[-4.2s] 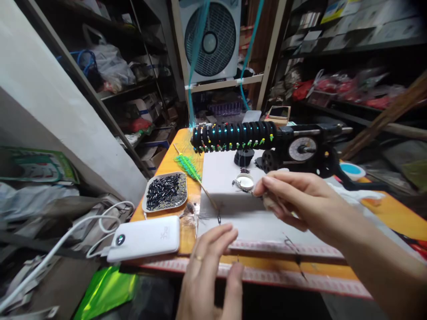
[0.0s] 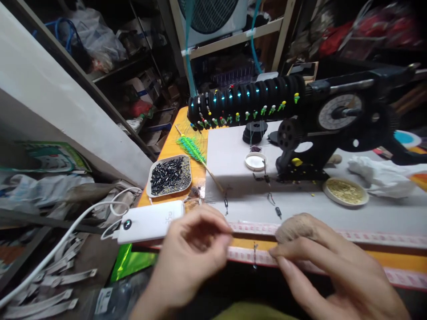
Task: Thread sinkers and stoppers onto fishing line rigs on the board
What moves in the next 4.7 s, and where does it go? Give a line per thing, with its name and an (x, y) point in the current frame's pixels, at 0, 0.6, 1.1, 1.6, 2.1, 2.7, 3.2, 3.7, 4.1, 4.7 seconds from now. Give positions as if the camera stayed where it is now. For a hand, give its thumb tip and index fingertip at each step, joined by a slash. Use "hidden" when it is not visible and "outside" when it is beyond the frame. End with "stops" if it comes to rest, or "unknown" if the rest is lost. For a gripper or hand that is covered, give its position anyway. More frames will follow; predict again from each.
fishing line rig with black sinker: (267, 179) (264, 187) (264, 187) (268, 187) (262, 186) (278, 181) (266, 178) (255, 175) (262, 178) (252, 179)
small dark metal swivel: (231, 235) (266, 269) (267, 269) (270, 273) hidden hidden hidden hidden hidden hidden
tiny brass fitting: hidden hidden hidden hidden hidden hidden hidden (347, 222) (316, 271) (294, 258)
left hand: (230, 233)/(226, 236) (269, 267)/(256, 255) (268, 266)/(256, 253) (273, 273)/(258, 267) (261, 277)/(288, 261) unknown
right hand: (282, 256)/(281, 265) (288, 273)/(295, 300) (287, 275)/(294, 303) (284, 275)/(284, 292) (280, 261)/(271, 271) (297, 247)/(288, 251) (347, 186)/(337, 191) (356, 220)/(346, 223) (319, 269)/(317, 267) (317, 284)/(303, 269)

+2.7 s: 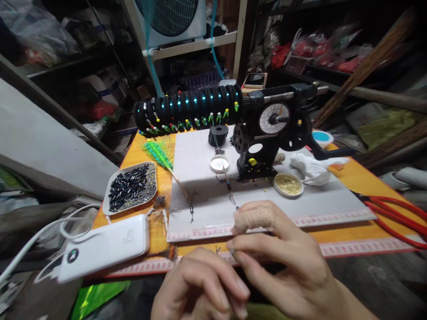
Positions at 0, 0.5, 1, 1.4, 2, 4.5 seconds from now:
fishing line rig with black sinker: (229, 186) (219, 183) (210, 181) (216, 183) (209, 184) (224, 193)
tiny brass fitting: hidden hidden (284, 215) (261, 267) (244, 259) (258, 266)
right hand: (244, 248)/(234, 256) (288, 180)/(283, 185) (288, 214)/(284, 215) (263, 265)/(262, 263) (263, 278)/(248, 270) (275, 273)/(281, 278)

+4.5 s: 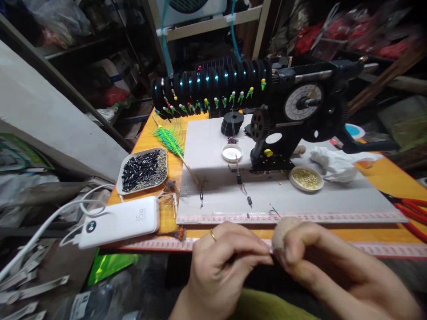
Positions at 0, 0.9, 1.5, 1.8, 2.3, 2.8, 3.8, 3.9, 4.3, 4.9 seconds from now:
fishing line rig with black sinker: (239, 180) (237, 182) (239, 174) (244, 175) (239, 172) (253, 177) (241, 174) (243, 182) (244, 171) (225, 180)
tiny brass fitting: (272, 253) (258, 247) hidden hidden hidden hidden hidden hidden hidden hidden
left hand: (268, 256)/(272, 257) (261, 259)/(251, 238) (268, 236)/(291, 207) (269, 231)/(302, 237) (238, 219)/(260, 229) (241, 222)/(258, 230) (277, 210)/(295, 190) (273, 208)/(296, 199) (262, 212)/(268, 215) (252, 219)/(257, 222)
right hand: (291, 261)/(296, 267) (264, 233)/(287, 237) (255, 224)/(270, 216) (262, 212)/(270, 212) (272, 232)/(275, 225) (286, 240)/(288, 240) (299, 212)/(316, 211) (295, 209)/(312, 206) (296, 207)/(323, 214) (292, 221)/(305, 244)

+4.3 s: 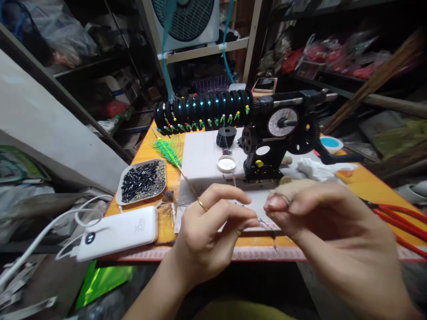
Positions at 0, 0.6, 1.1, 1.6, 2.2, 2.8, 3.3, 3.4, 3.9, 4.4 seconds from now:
fishing line rig with black sinker: (235, 181) (219, 190) (225, 193) (227, 193) (221, 180) (224, 186) (225, 181) (227, 182) (222, 190) (221, 191)
left hand: (251, 218)/(255, 220) (243, 225)/(247, 227) (248, 222)/(255, 224) (252, 225)/(257, 224) (243, 208)/(244, 215) (244, 219)/(251, 212) (241, 215)/(236, 212) (243, 216)/(237, 211) (236, 214)/(239, 216) (237, 222)/(247, 227)
right hand: (278, 213)/(297, 218) (279, 227)/(289, 246) (272, 237)/(259, 239) (270, 222)/(267, 223) (256, 215)/(250, 211) (252, 212)/(254, 218) (255, 206)/(247, 209) (254, 206)/(244, 206) (254, 212)/(250, 210) (257, 218)/(254, 217)

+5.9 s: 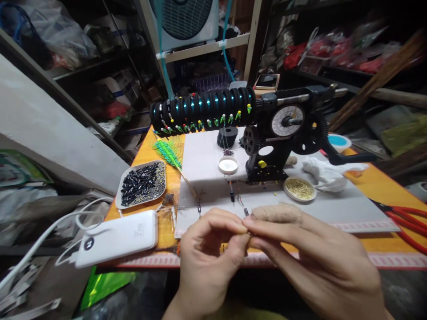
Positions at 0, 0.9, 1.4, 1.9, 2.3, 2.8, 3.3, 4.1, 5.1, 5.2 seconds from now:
roller of black foam line spools: (203, 111) (203, 111) (211, 113) (203, 110) stops
fishing line rig with black sinker: (232, 196) (235, 187) (224, 186) (225, 192) (226, 196) (237, 197) (240, 200) (252, 200) stops
left hand: (245, 233)/(248, 236) (199, 165)/(195, 139) (224, 79)/(202, 102) (231, 200)/(249, 183) (234, 228)/(240, 229) (224, 230)/(228, 232) (227, 229)/(231, 231) stops
right hand: (265, 239)/(251, 230) (252, 229)/(248, 230) (250, 224)/(247, 228) (255, 227)/(257, 233) (255, 230)/(257, 237) (252, 231)/(250, 230) (256, 234)/(253, 231) (271, 232)/(265, 228) (274, 235)/(270, 232) (273, 234)/(270, 231)

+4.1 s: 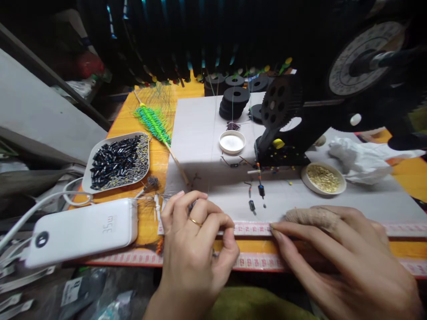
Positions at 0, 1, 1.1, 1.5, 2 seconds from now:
fishing line rig with black sinker: (261, 189) (266, 189) (265, 190) (255, 193) (282, 218)
left hand: (225, 225)/(230, 231) (226, 224)/(230, 231) (225, 222)/(230, 230) (230, 265)/(251, 287) (328, 292)/(332, 277)
right hand: (282, 232)/(275, 226) (285, 235)/(281, 231) (284, 234)/(280, 230) (305, 263)/(302, 260) outside

